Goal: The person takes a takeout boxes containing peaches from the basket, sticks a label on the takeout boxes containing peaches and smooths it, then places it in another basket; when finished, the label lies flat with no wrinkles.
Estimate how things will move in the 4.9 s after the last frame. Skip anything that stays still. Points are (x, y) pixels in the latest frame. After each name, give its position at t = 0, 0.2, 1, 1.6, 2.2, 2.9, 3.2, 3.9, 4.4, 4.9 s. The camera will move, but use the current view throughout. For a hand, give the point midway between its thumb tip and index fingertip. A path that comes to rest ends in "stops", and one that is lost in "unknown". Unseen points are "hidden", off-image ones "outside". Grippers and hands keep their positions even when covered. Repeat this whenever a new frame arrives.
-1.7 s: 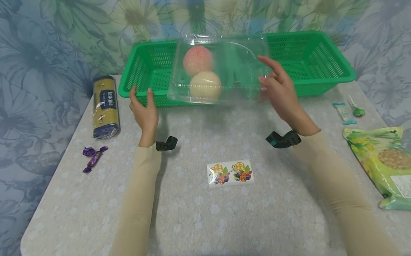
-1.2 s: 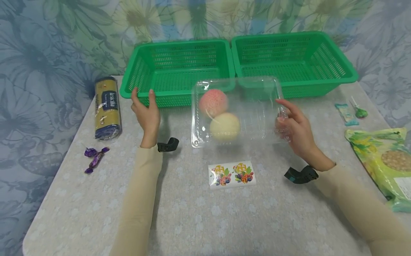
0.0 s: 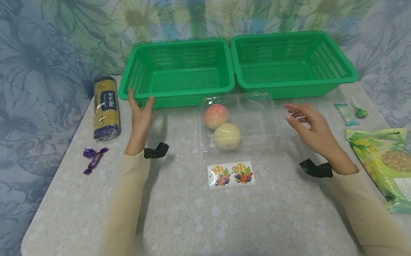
left hand: (135, 92) (139, 103) (209, 171) (210, 174) (212, 173) (215, 171) (215, 171) (217, 174) stops
right hand: (279, 113) (270, 128) (217, 175) (217, 173) (218, 172) (217, 172) (217, 170) (219, 173) (219, 174) (222, 175)

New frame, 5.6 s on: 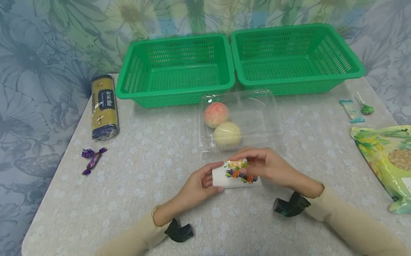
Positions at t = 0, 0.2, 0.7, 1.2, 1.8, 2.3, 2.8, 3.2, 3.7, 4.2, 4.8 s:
colorful fruit sticker label: (236, 169) (241, 163) (252, 149) (258, 135) (246, 106) (239, 113) stops
left hand: (218, 177) (217, 176) (205, 166) (186, 136) (203, 123) stops
right hand: (230, 166) (235, 161) (248, 147) (257, 129) (242, 102) (234, 108) (233, 110) (233, 109) (235, 116) (230, 126) (235, 123)

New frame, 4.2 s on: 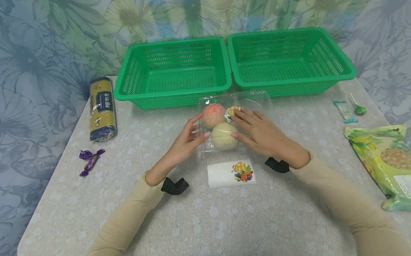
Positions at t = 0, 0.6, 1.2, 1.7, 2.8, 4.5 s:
clear plastic takeout box with two peaches: (236, 121) (236, 121) (237, 121) (237, 122) (291, 70) hidden
colorful fruit sticker label: (234, 114) (235, 114) (235, 115) (235, 115) (293, 60) hidden
left hand: (201, 124) (201, 123) (201, 124) (201, 124) (220, 113) (245, 83)
right hand: (227, 126) (232, 123) (264, 116) (265, 114) (342, 66) unknown

